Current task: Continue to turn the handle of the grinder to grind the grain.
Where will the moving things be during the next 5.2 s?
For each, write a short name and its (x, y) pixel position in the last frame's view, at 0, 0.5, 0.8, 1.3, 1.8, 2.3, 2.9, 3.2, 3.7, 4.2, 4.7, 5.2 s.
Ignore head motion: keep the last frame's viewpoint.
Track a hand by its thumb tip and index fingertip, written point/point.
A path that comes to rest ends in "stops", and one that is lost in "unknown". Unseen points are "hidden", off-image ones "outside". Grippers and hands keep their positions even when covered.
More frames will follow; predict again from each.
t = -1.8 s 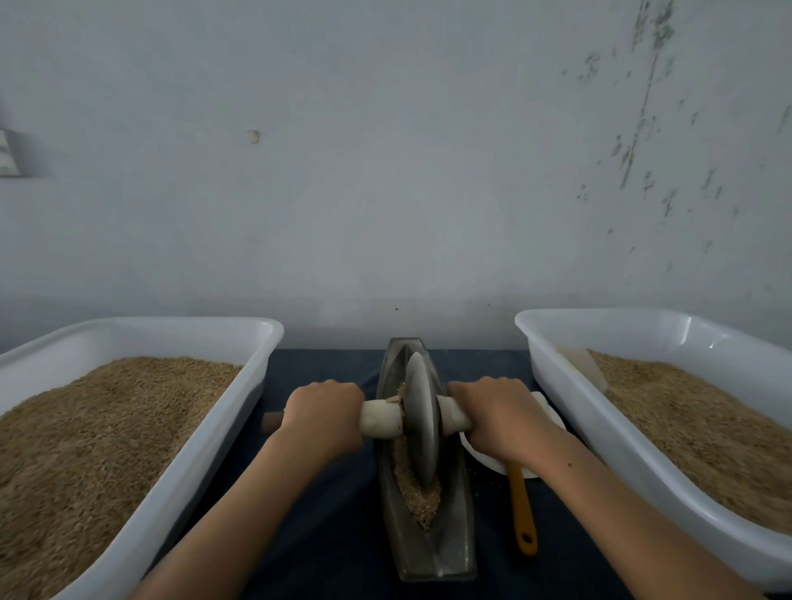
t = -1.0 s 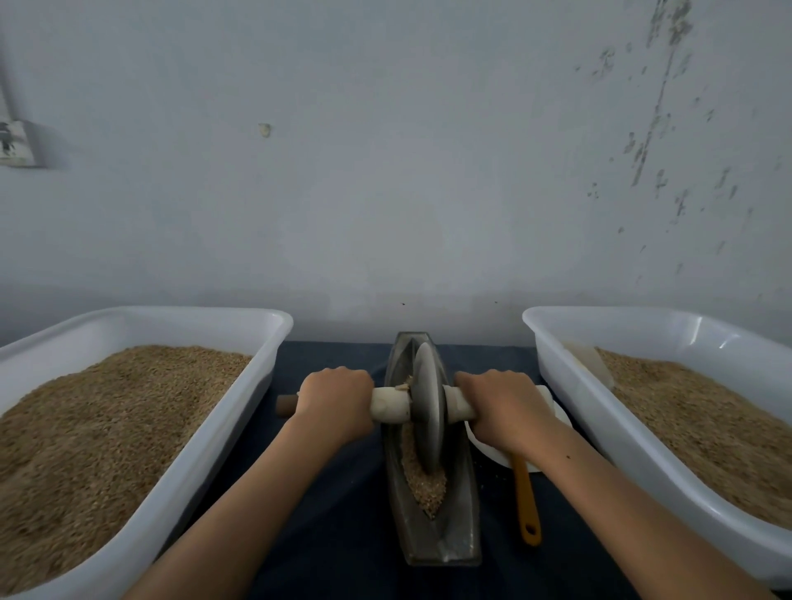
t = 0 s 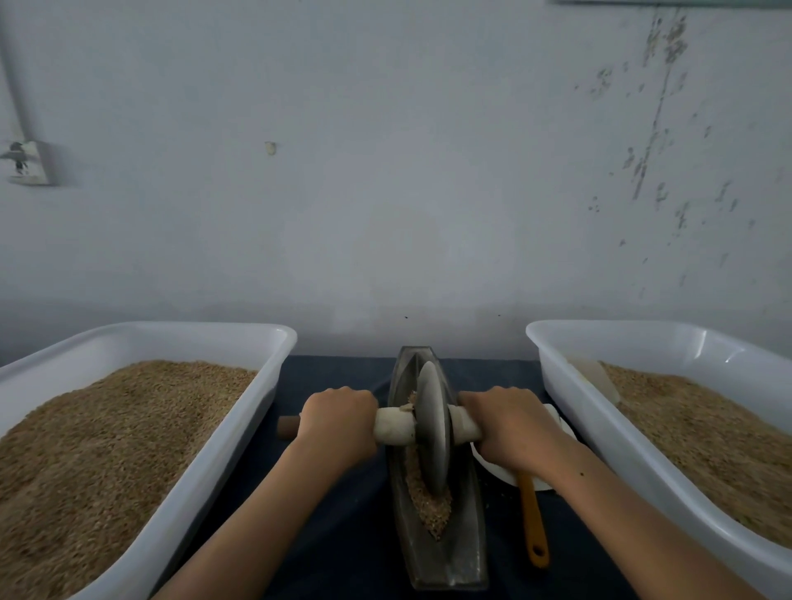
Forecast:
metal grinding wheel with wooden axle handles: (433, 426) (429, 413) (432, 425) (429, 417) (428, 416) (430, 430) (430, 421) (429, 423) (430, 421) (427, 411) (432, 427) (430, 415)
left hand: (368, 428)/(365, 410) (373, 415)/(372, 400) (370, 425)/(371, 406) (370, 418)/(370, 399) (374, 416)/(371, 400) (366, 437)/(364, 414) (366, 429)/(371, 403) (366, 426)/(369, 401) (368, 421)/(371, 399) (372, 410)/(373, 390) (371, 424)/(374, 399) (371, 417)/(374, 394)
right hand: (468, 426)/(459, 414) (463, 407)/(453, 391) (471, 429)/(459, 413) (467, 406)/(458, 396) (467, 401)/(458, 396) (479, 422)/(462, 407) (477, 410)/(460, 388) (480, 416)/(463, 386) (483, 414)/(462, 381) (481, 404)/(461, 375) (479, 422)/(461, 379) (472, 407)/(459, 377)

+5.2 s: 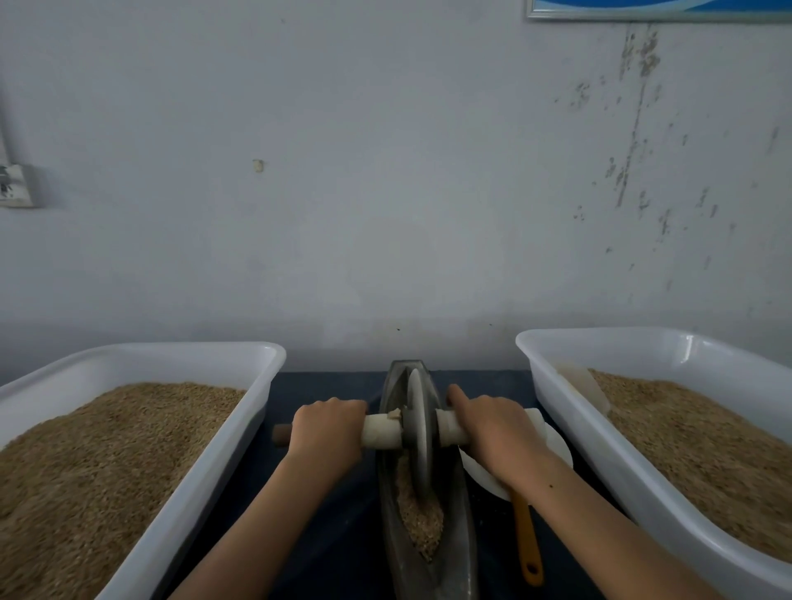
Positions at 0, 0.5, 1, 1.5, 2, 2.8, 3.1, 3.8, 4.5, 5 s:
right hand: (463, 421)/(449, 391) (466, 418)/(449, 388) (470, 433)/(454, 403) (469, 424)/(457, 408) (468, 424)/(459, 409) (470, 423)/(457, 413) (472, 426)/(459, 413) (470, 424)/(457, 408) (459, 427)/(456, 405) (467, 434)/(458, 413)

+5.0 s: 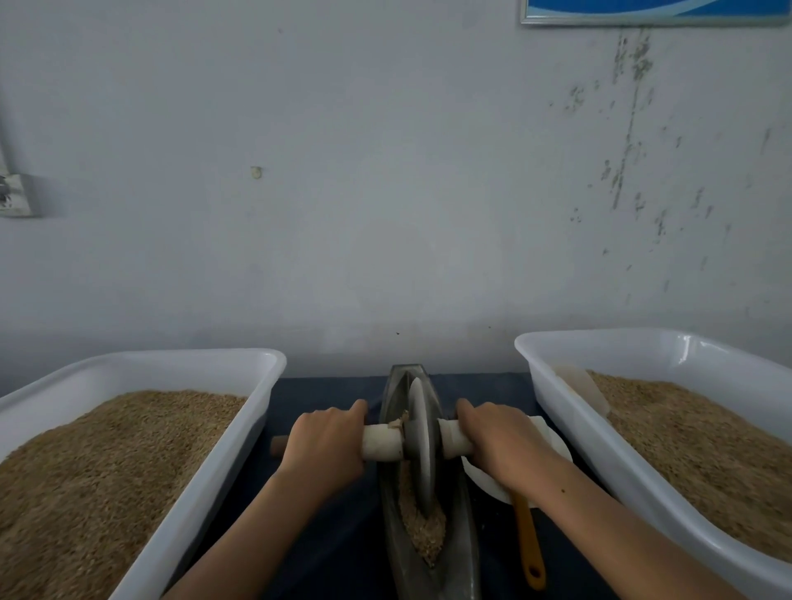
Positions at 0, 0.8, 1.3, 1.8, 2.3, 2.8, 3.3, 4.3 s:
metal grinding wheel with wooden axle handles: (422, 442) (422, 442) (422, 445) (421, 431) (424, 446) (422, 441) (420, 425) (419, 428)

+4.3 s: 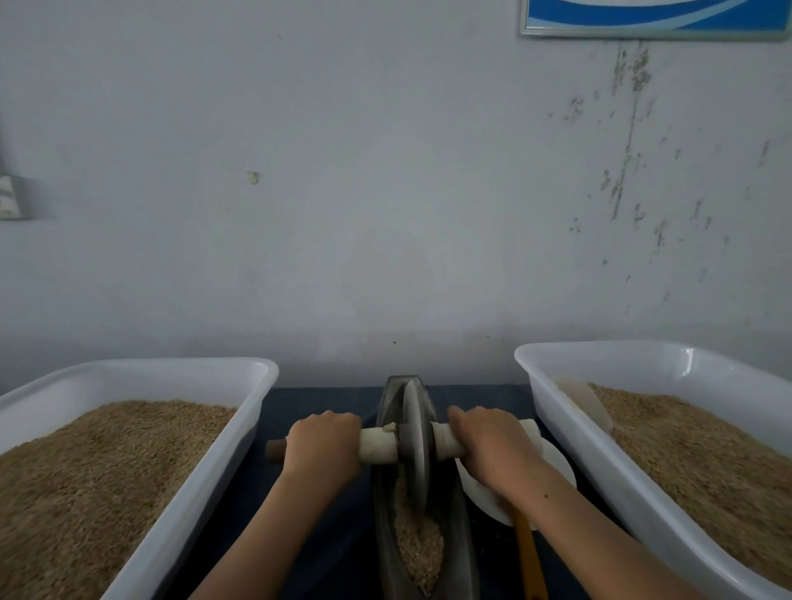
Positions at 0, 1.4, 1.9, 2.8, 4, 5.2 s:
metal grinding wheel with wooden axle handles: (416, 443) (418, 442) (420, 460) (421, 457) (416, 446) (419, 454)
left hand: (353, 447)/(356, 428) (360, 451)/(351, 433) (354, 470)/(349, 445) (353, 471)/(349, 441) (359, 450)/(355, 430) (357, 469)/(352, 440)
right hand: (465, 442)/(453, 425) (460, 435)/(450, 419) (461, 457)/(448, 437) (473, 466)/(454, 448) (461, 445)/(443, 423) (470, 464)/(446, 441)

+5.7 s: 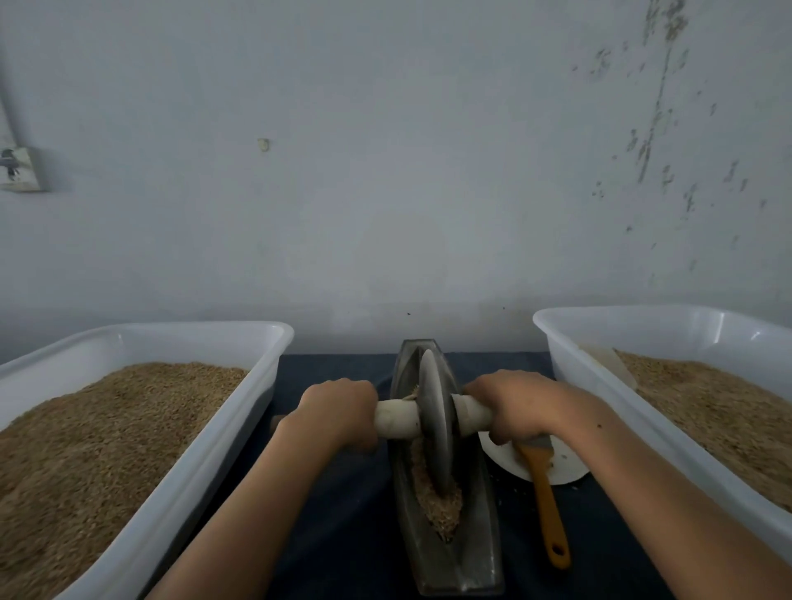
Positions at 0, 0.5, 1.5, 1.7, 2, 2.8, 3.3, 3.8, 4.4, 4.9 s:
metal grinding wheel with wooden axle handles: (437, 418) (431, 398) (437, 420) (436, 413) (433, 399) (435, 401) (433, 401) (438, 419) (438, 421) (431, 398)
left hand: (369, 440)/(366, 407) (376, 398)/(374, 384) (367, 444)/(367, 409) (370, 426)/(368, 398) (375, 405)/(376, 384) (376, 402)/(375, 385) (374, 400)/(373, 387) (370, 439)/(368, 406) (365, 449)/(366, 419) (376, 400)/(376, 381)
right hand: (494, 429)/(467, 407) (480, 390)/(467, 380) (496, 429)/(476, 412) (494, 423)/(470, 405) (484, 402)/(470, 387) (489, 409)/(471, 391) (484, 398)/(471, 392) (495, 424)/(471, 409) (496, 429)/(477, 416) (482, 396)/(465, 385)

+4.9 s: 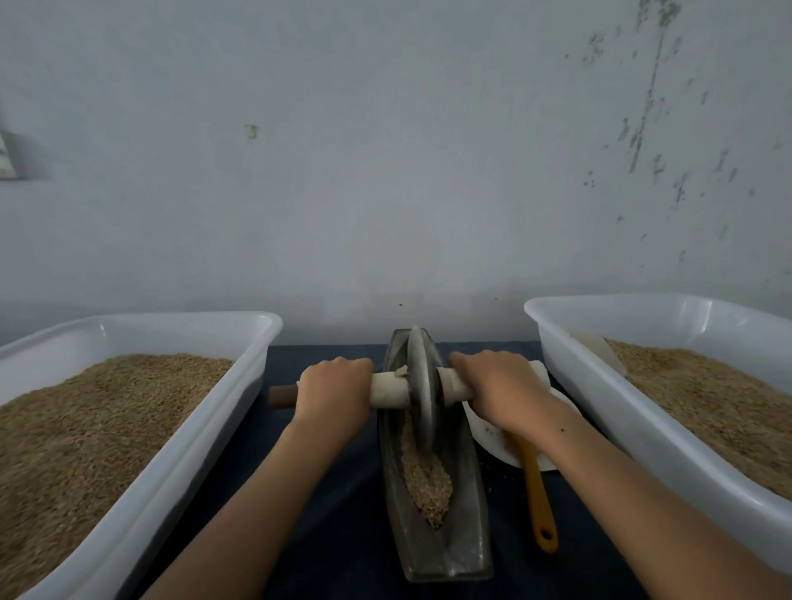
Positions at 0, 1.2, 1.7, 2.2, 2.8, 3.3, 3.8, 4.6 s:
metal grinding wheel with wooden axle handles: (422, 387) (425, 394) (431, 409) (423, 396) (423, 387) (424, 391) (428, 408) (429, 405)
left hand: (366, 389)/(366, 370) (362, 400)/(360, 383) (362, 428)/(359, 395) (362, 412)/(359, 385) (362, 389)/(361, 377) (362, 397)/(358, 377) (354, 438)/(351, 406) (358, 426)/(355, 394)
right hand: (472, 385)/(456, 373) (472, 388)/(455, 378) (487, 420)/(468, 408) (470, 395)/(457, 385) (467, 379)/(453, 366) (472, 388)/(460, 381) (478, 417)/(465, 403) (485, 420)/(465, 407)

